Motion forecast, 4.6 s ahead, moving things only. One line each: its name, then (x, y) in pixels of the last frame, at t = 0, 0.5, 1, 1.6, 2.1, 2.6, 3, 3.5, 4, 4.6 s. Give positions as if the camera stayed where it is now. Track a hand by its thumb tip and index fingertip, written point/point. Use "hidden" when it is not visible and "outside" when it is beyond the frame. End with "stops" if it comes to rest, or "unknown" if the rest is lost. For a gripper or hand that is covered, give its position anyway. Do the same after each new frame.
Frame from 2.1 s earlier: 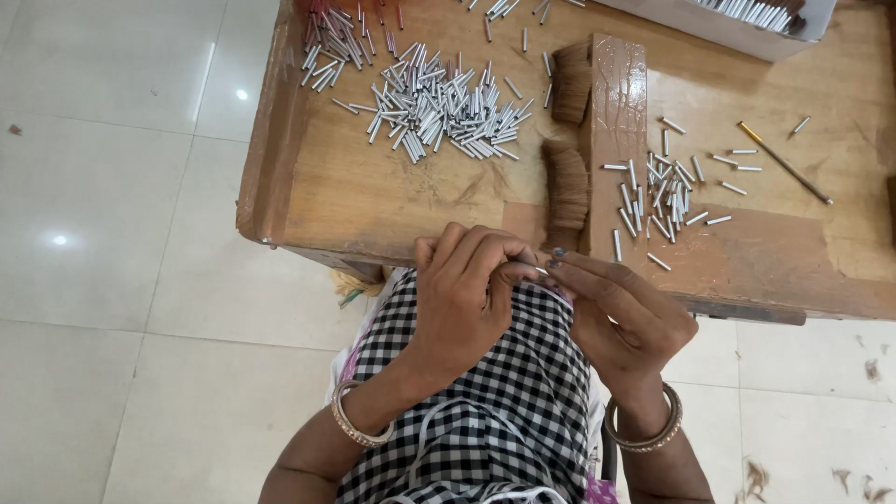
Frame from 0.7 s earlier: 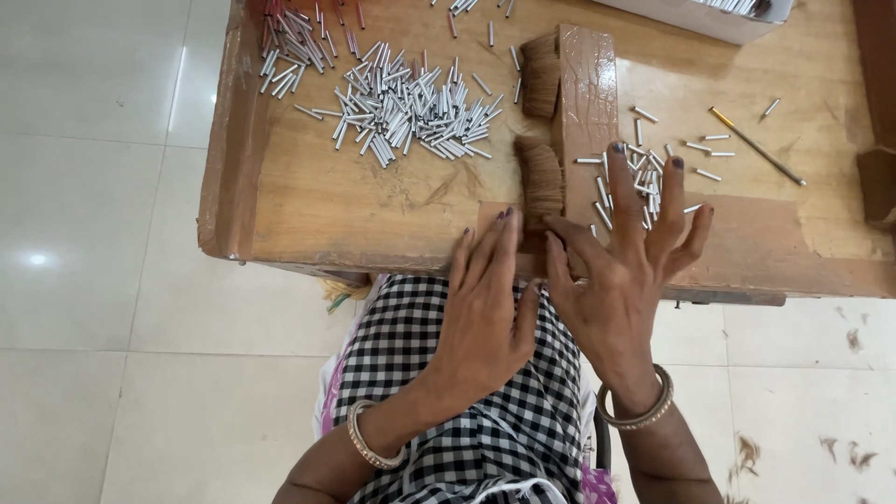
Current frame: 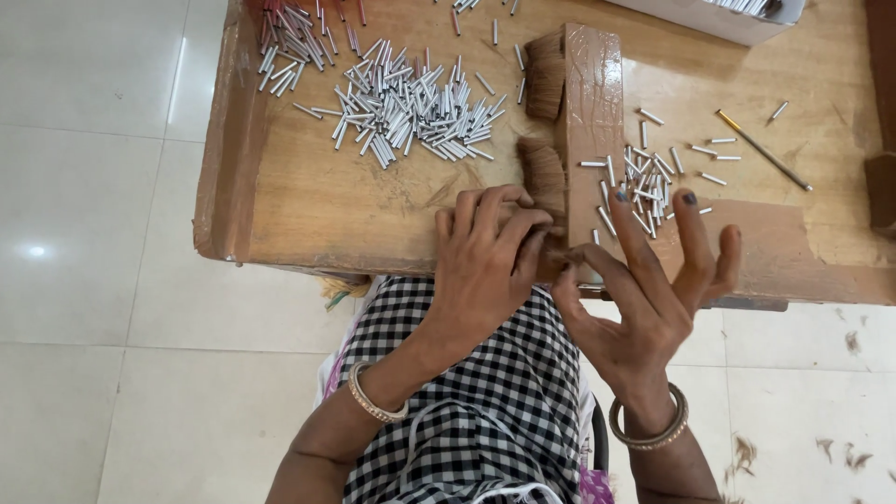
small silver metal tube: hidden hidden hidden (400, 171) (537, 284) (531, 272) (526, 276) (519, 268) (537, 282) (537, 297)
left hand: (536, 246)/(538, 223) (549, 269)/(545, 260) (526, 276)/(524, 265) (381, 165)/(392, 155) (515, 277)/(519, 274) (510, 263)/(506, 258) (509, 261)/(504, 259) (499, 269)/(505, 262) (517, 277)/(519, 279) (508, 287)/(521, 297)
right hand: (571, 262)/(577, 255) (570, 264)/(575, 251) (559, 266)/(552, 260) (540, 276)/(529, 269) (565, 283)/(568, 274) (556, 275)/(553, 255) (548, 275)/(535, 257) (543, 286)/(543, 279) (558, 277)/(555, 276) (565, 287)/(553, 291)

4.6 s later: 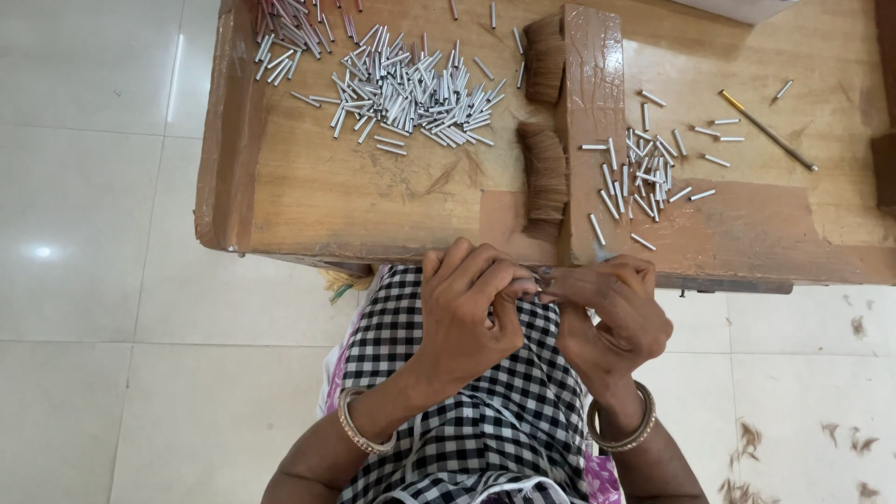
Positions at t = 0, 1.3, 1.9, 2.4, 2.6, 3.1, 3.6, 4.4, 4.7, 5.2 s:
small silver metal tube: (391, 148) (391, 148) (391, 148) (391, 148) (390, 165) (538, 272) (531, 263) (522, 264) (518, 259) (524, 276)
left hand: (508, 278)/(522, 287) (537, 244)/(543, 215) (548, 274)/(554, 265) (479, 221)/(479, 211) (385, 162)/(381, 154) (519, 265)/(523, 260) (517, 254)/(509, 246) (506, 259)/(506, 250) (498, 256)/(503, 252) (506, 265)/(513, 268)
right hand: (566, 277)/(555, 281) (581, 266)/(587, 261) (594, 257)/(586, 259) (575, 259)/(558, 253) (562, 251)/(547, 249) (567, 263)/(570, 261) (569, 264)/(553, 249) (544, 253)/(535, 254) (534, 263)/(561, 240) (559, 273)/(549, 264)

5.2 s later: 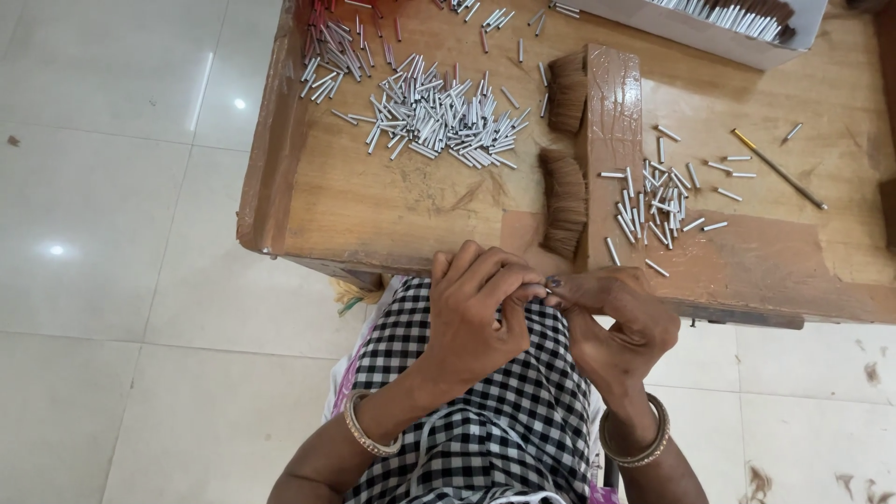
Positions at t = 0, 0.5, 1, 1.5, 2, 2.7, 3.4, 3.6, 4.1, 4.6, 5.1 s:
bundle of brown bristles: (564, 202) (564, 202) (562, 213) (568, 221) (573, 223) (565, 219) stops
left hand: (527, 280)/(534, 283) (522, 292)/(539, 301) (529, 175)/(533, 133) (537, 160)/(557, 123) (545, 202)/(565, 155) (556, 254)/(558, 232) (576, 276)/(573, 266) (561, 272)/(575, 274) (473, 189)/(472, 175) (540, 271)/(537, 266) (541, 272)/(540, 268)
right hand: (577, 291)/(569, 281) (585, 294)/(574, 297) (658, 214)/(667, 193) (592, 220)/(586, 194) (579, 275)/(582, 239) (573, 254)/(577, 246) (592, 275)/(594, 267) (631, 268)/(609, 270) (607, 269)/(590, 259) (579, 284)/(577, 276) (597, 276)/(586, 276)

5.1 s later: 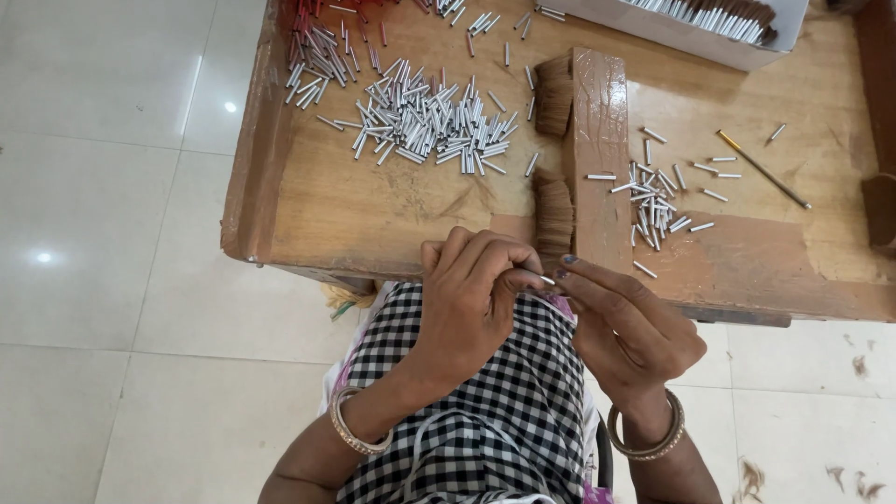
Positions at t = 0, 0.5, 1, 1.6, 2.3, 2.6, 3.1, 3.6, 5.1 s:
small silver metal tube: (546, 280) (538, 272) (541, 288) (624, 231) hidden hidden hidden hidden hidden
small silver metal tube: hidden hidden hidden hidden hidden hidden hidden (474, 172) (547, 283)
left hand: (530, 269)/(529, 265) (523, 265)/(518, 258) (527, 272)/(526, 272) (533, 281)/(527, 220) (549, 258)/(552, 238) (577, 272)/(568, 261) (565, 292)/(566, 283) (458, 184)/(478, 161) (529, 276)/(531, 262)
right hand: (586, 272)/(575, 272) (564, 277)/(556, 253) (572, 273)/(560, 273) (631, 258)/(654, 237) (570, 257)/(577, 248) (591, 276)/(599, 270) (608, 268)/(593, 272) (606, 276)/(589, 269) (579, 283)/(569, 270)

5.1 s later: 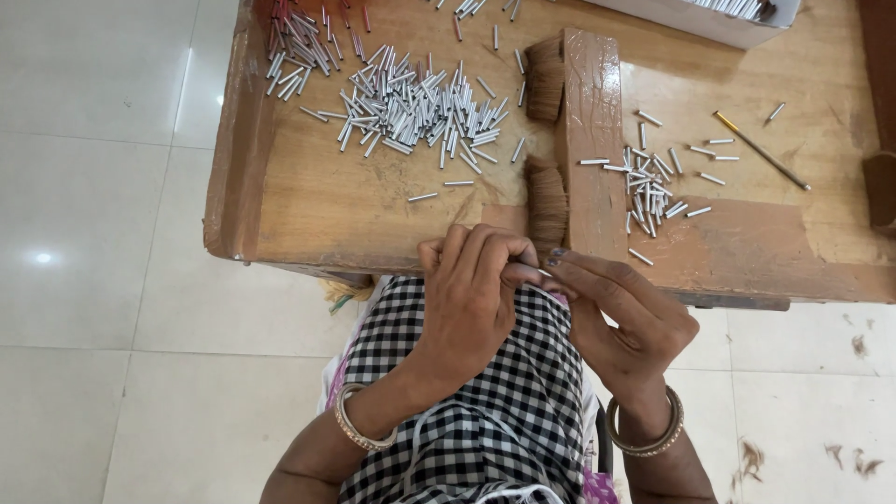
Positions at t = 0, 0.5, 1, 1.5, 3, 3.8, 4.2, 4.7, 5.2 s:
small silver metal tube: (543, 273) (539, 269) (542, 277) (587, 261) hidden hidden hidden hidden hidden
small silver metal tube: (421, 197) (421, 197) (421, 197) (421, 197) (421, 197) (516, 249) (542, 278) (532, 270) (533, 265)
left hand: (524, 267)/(526, 252) (520, 268)/(521, 254) (521, 274)/(524, 265) (536, 279)/(533, 252) (552, 281)/(557, 273) (489, 242)/(490, 232) (522, 271)/(525, 266) (516, 263)/(515, 255) (511, 262)/(508, 256)
right hand: (576, 273)/(565, 260) (561, 273)/(551, 251) (571, 273)/(565, 266) (614, 266)/(610, 261) (596, 266)/(587, 269) (571, 267)/(559, 259) (584, 271)/(572, 268) (556, 275)/(552, 257) (548, 270)/(548, 252)

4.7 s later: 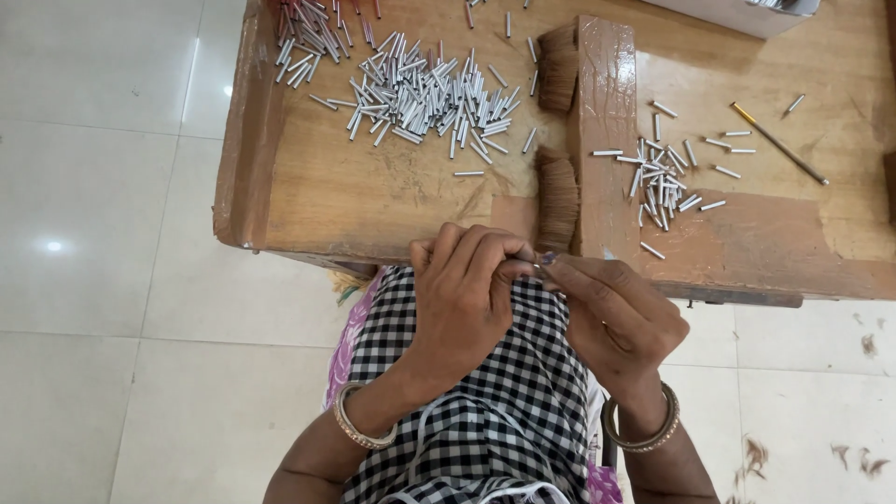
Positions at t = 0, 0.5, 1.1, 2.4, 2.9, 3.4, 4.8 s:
small silver metal tube: (469, 174) (469, 174) (469, 174) (469, 174) (469, 174) (469, 174) (553, 270)
left hand: (520, 258)/(519, 250) (515, 258)/(512, 251) (519, 272)/(529, 263) (538, 281)/(526, 216) (548, 247)/(551, 226) (563, 269)/(558, 259) (531, 264)/(535, 262)
right hand: (561, 271)/(557, 253) (552, 266)/(553, 247) (556, 263)/(557, 263) (561, 243)/(563, 232) (576, 253)/(582, 243) (575, 270)/(583, 250) (596, 266)/(583, 263)

